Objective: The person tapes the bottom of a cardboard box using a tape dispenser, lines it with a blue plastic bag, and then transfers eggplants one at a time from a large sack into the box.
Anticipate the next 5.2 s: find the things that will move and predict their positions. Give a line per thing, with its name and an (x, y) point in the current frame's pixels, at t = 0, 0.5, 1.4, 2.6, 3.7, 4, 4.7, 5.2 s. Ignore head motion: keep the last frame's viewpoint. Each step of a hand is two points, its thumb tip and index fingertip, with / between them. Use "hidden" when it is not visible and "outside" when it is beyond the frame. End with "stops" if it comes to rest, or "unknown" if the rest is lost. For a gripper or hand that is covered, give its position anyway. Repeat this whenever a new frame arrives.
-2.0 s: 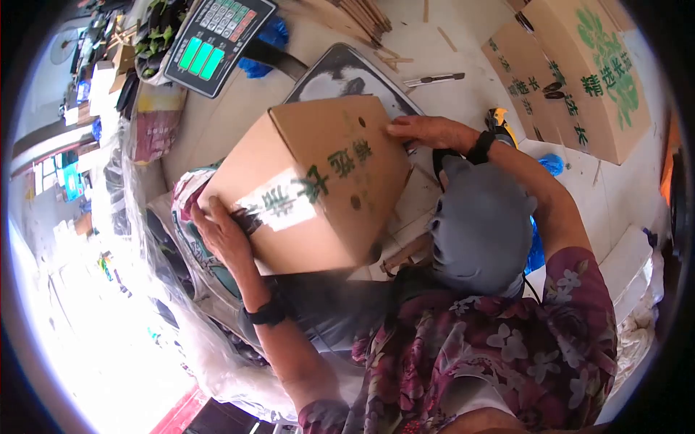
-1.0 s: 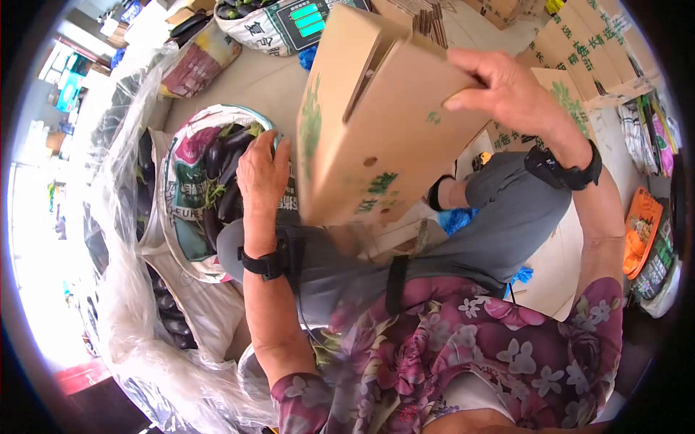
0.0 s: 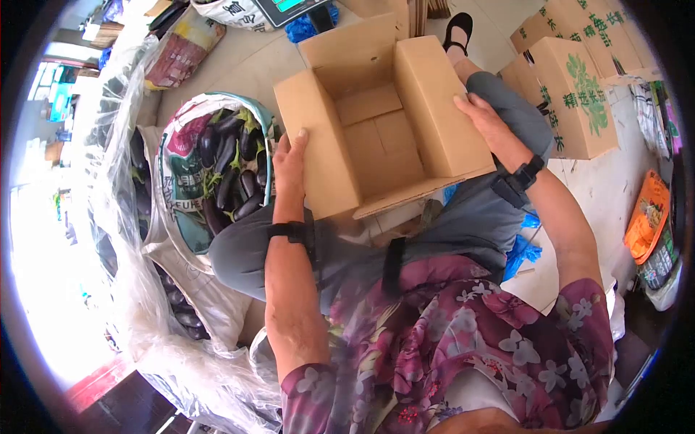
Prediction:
cardboard box with green print: (380, 125) (376, 130) (386, 117) (375, 106) stops
blue plastic bag: hidden hidden hidden (501, 227) (516, 230) (549, 239) (510, 215) (496, 150)
bundle of blue plastic bags: (522, 250) (522, 250) (522, 250) (502, 235) (514, 238) (544, 253) (529, 243) (529, 243)
left hand: (299, 131)/(302, 127) (338, 138)/(305, 120) (337, 123)/(323, 102) (362, 138)/(352, 115) (462, 189)/(461, 173) (530, 227)/(541, 204) (533, 159)/(538, 170) (481, 107)/(495, 111)
right hand: (456, 95)/(447, 95) (417, 120)/(427, 102) (467, 155)/(453, 154) (519, 235)/(523, 239) (538, 232)/(535, 236) (560, 218)/(555, 227) (523, 218)/(534, 189) (544, 233)/(546, 216)

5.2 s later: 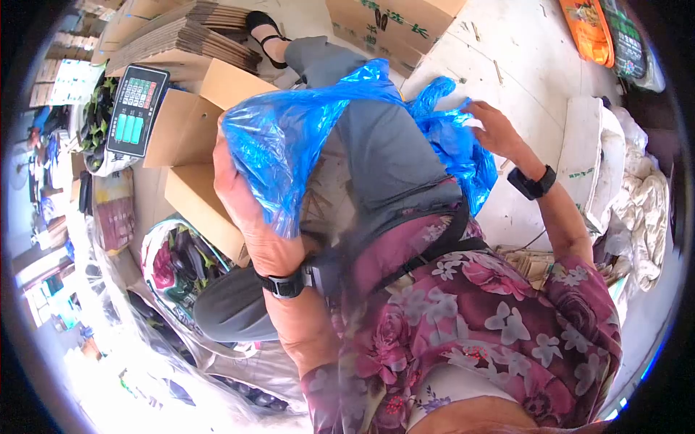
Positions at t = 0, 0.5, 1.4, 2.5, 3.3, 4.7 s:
blue plastic bag: (285, 141) (181, 231) (198, 211) (260, 197) (231, 202) (232, 230)
left hand: (227, 132)/(252, 112) (137, 250)/(138, 209) (147, 175)/(160, 154) (171, 190)/(175, 184) (147, 257)/(147, 247) (177, 294)/(178, 293)
right hand: (478, 126)/(465, 109) (365, 50)/(352, 41) (196, 191)/(192, 181) (303, 153)/(306, 152) (367, 32)/(363, 29) (249, 117)/(250, 114)

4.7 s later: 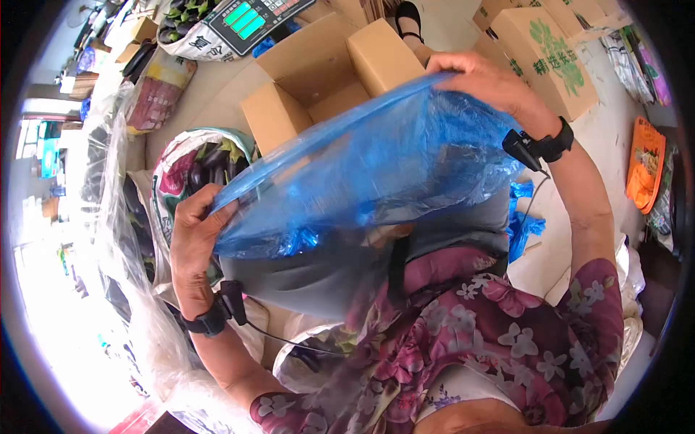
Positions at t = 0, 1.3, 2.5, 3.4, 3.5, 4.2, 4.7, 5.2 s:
blue plastic bag: (369, 174) (336, 120) (318, 118) (352, 134) (347, 128) (327, 124) (332, 133) (346, 133)
left hand: (234, 203)/(233, 203) (225, 89)/(228, 91) (210, 190)/(206, 173) (346, 253)/(346, 246) (350, 243)/(351, 235) (222, 228)/(223, 211) (268, 188)/(273, 172) (281, 198)/(287, 185)
right hand: (436, 93)/(430, 90) (355, 13)/(366, 17) (431, 124)/(389, 101) (485, 174)/(478, 168) (467, 174)/(460, 168) (366, 127)/(341, 113) (366, 166)/(349, 152) (354, 162)/(351, 161)

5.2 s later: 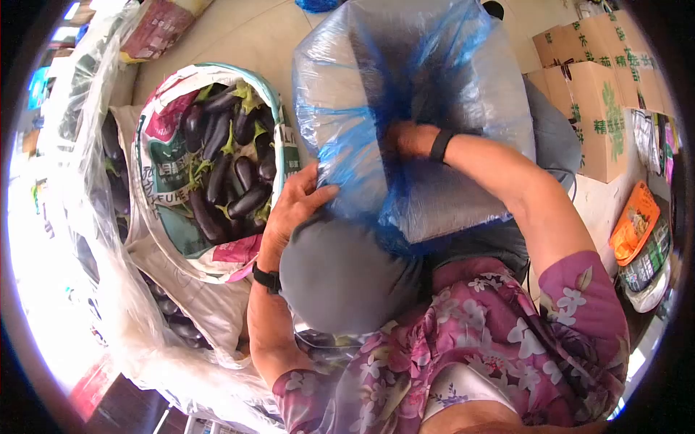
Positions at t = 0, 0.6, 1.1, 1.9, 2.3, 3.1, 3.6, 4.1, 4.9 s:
blue plastic bag: (410, 119) (418, 136) (418, 134) (415, 132) (426, 130) (423, 120) (431, 112) (417, 137) (412, 139)
left hand: (338, 190)/(345, 171) (345, 195)/(352, 179) (346, 193)/(352, 179) (279, 116)/(267, 107) (348, 66)/(335, 60) (274, 34)/(262, 27) (373, 104)/(383, 86) (376, 114)/(388, 95) (351, 127)/(356, 106)
right hand: (398, 149)/(392, 146) (414, 104)/(414, 102) (404, 132)/(406, 129) (407, 149)/(401, 150) (396, 120)/(389, 130) (457, 128)/(455, 118) (495, 93)/(488, 79) (422, 115)/(417, 113) (408, 98)/(402, 88)

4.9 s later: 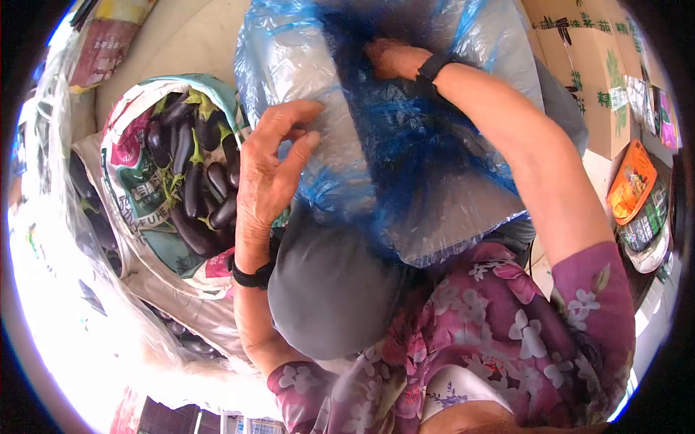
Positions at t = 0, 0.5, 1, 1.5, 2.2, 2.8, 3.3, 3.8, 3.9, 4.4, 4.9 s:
blue plastic bag: (391, 119) (395, 119) (389, 120) (399, 99) (374, 111) (379, 99) stops
printed woven sack of eggplants: (179, 174) (179, 174) (179, 174) (172, 220) (188, 237) stops
long dark purple eggplant: (192, 232) (192, 232) (192, 232) (192, 232) (192, 232) (200, 227) (193, 244) (193, 227) (180, 228) stops
left hand: (311, 138)/(313, 110) (305, 148)/(307, 118) (262, 187)/(264, 167) (268, 241)/(244, 230) (301, 262)/(294, 253) (212, 232)/(198, 239) (187, 258)/(197, 243) (186, 246)/(184, 229) (181, 242)/(169, 231) (180, 233)/(166, 235) (181, 234)/(166, 238)
right hand: (382, 73)/(374, 61) (389, 73)/(387, 72) (387, 124)/(383, 120) (383, 133)/(377, 130) (402, 151)/(395, 145) (396, 123)/(369, 118) (381, 115)/(373, 88) (388, 151)/(379, 127) (389, 146)/(378, 123) (398, 136)/(386, 120) (428, 127)/(413, 117)

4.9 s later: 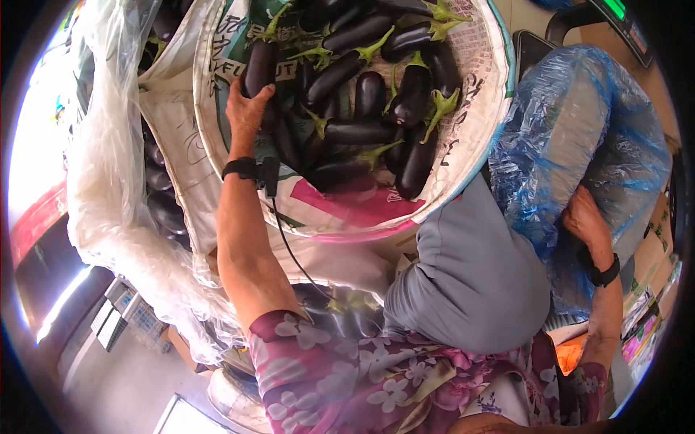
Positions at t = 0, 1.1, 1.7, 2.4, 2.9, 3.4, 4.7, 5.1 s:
long dark purple eggplant: (260, 76) (306, 83) (276, 85) stops
plump dark purple eggplant: (319, 11) (319, 11) (319, 11) (349, 14) outside (622, 46) hidden hidden
left hand: (270, 87)/(241, 78) (303, 90)/(297, 76) (314, 36)/(292, 15) (338, 42)/(330, 2) (312, 3)/outside (536, 8)/outside (353, 1)/outside outside
right hand: (567, 210)/(563, 194) (556, 213)/(552, 200) (546, 202)/(539, 180) (543, 204)/(537, 182) (562, 193)/(559, 174) (622, 209)/(618, 167) (555, 164)/(541, 156) (554, 186)/(547, 173)

